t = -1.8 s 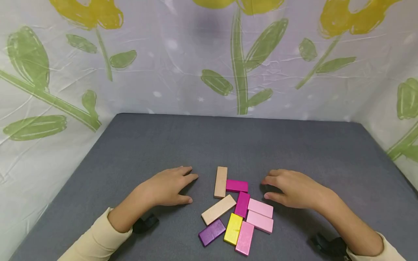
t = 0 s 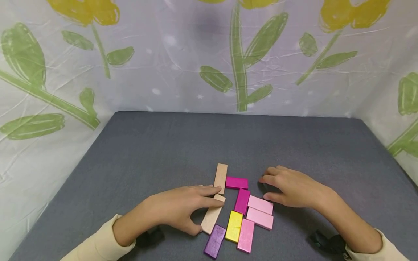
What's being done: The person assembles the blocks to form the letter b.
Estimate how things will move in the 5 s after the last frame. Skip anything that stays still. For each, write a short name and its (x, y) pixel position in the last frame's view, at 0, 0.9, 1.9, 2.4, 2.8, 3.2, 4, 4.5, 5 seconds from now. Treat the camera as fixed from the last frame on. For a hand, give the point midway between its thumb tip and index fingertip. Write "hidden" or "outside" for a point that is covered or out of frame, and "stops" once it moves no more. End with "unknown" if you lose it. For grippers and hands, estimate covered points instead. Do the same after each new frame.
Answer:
natural wood block: (221, 178) (221, 177) (215, 163) (214, 162) (214, 160) (210, 151) (211, 134) stops
natural wood block: (213, 214) (214, 210) (213, 193) (213, 192) (213, 190) (209, 177) (209, 156) stops
left hand: (209, 215) (209, 212) (209, 194) (210, 194) (209, 191) (205, 178) (204, 156) (204, 156) (233, 251)
right hand: (258, 190) (257, 190) (255, 188) (255, 187) (255, 187) (255, 186) (254, 185) (253, 186) (240, 186)

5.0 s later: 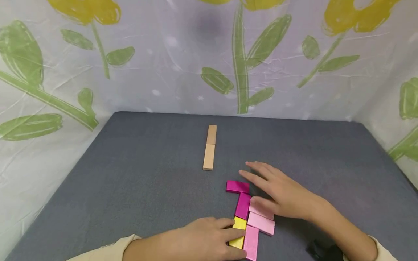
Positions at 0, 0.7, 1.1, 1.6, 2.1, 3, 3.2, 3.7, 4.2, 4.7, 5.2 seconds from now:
purple block: hidden hidden (210, 189) (203, 192) (206, 185) (207, 179) stops
yellow block: (238, 233) (237, 207) (250, 193) (253, 190) (254, 191) (254, 191) (254, 191) (254, 191) (245, 209) (230, 209) (212, 209)
bright pink block: (251, 243) (249, 212) (262, 198) (265, 196) (266, 197) (266, 197) (266, 197) (266, 197) (257, 215) (255, 217) (257, 207)
light pink block: (262, 210) (264, 183) (282, 174) (286, 174) hidden hidden hidden hidden hidden hidden hidden
magenta block: (238, 187) (243, 174) (262, 164) (266, 162) (266, 163) (266, 163) (266, 163) (266, 163) (256, 172) (252, 175) (262, 173)
magenta block: (242, 206) (248, 188) (260, 178) (263, 177) (263, 177) (263, 177) (263, 177) (263, 177) (267, 180) stops
left hand: (235, 256) (231, 223) (209, 190) (200, 196) (202, 190) (202, 183) (201, 184) (201, 185) (234, 229) (222, 222) (201, 218)
right hand: (241, 190) (232, 212) (246, 196) (250, 196) (250, 195) unknown

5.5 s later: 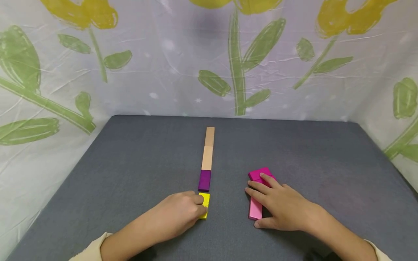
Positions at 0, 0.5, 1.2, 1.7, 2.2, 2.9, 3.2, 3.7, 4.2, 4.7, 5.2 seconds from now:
bright pink block: (255, 207) (255, 207) (255, 207) (255, 207) (255, 207) (255, 207) (259, 202) (268, 196) (264, 190) (245, 176) (225, 170)
magenta block: (259, 174) (259, 174) (259, 174) (259, 174) (259, 174) (259, 174) (274, 177) (279, 179) (285, 183) (293, 188) (293, 188)
left hand: (195, 215) (192, 211) (195, 211) (194, 211) (192, 211) (195, 210) (195, 208) (200, 203) (202, 196) stops
right hand: (246, 206) (246, 206) (246, 205) (246, 206) (246, 205) (246, 206) (252, 202) (261, 199) (260, 192) (243, 176) (221, 171)

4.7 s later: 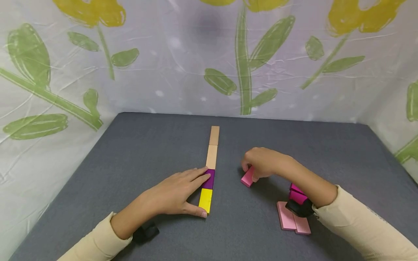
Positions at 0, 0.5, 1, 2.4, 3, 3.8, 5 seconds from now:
bright pink block: (250, 176) (229, 170) stops
light pink block: (286, 216) (286, 216) (286, 216) (286, 216) (286, 216) (284, 212) (260, 174)
right hand: (248, 176) (226, 171) (223, 172) (236, 167) (279, 185) (277, 212) (252, 172)

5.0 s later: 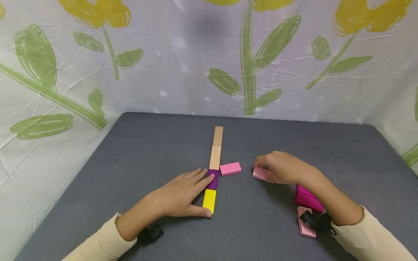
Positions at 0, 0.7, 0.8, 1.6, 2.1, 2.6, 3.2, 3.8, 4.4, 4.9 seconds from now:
light pink block: (306, 222) (306, 222) (306, 222) (306, 222) (306, 222) (294, 219) (288, 212) (277, 185) (275, 180) (275, 180)
light pink block: (264, 175) (253, 169) stops
right hand: (256, 173) (246, 168) (245, 168) (247, 168) (299, 218) (284, 219) (283, 215) (274, 192) (275, 189) (276, 187)

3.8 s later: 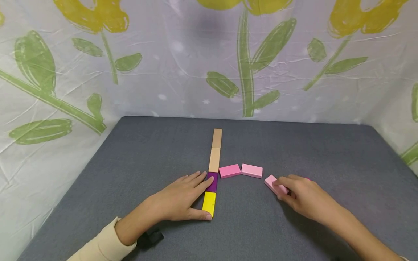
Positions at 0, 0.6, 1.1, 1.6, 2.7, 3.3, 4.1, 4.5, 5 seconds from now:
magenta block: hidden hidden hidden hidden (312, 199) (279, 224) (263, 238) (266, 228) (265, 228)
magenta block: hidden hidden hidden hidden (303, 204) (271, 231) (242, 235) (231, 223) (230, 220)
right hand: (274, 193) (275, 190) (275, 188) (275, 188) (300, 205) (267, 231) (249, 242) (260, 230) (260, 228)

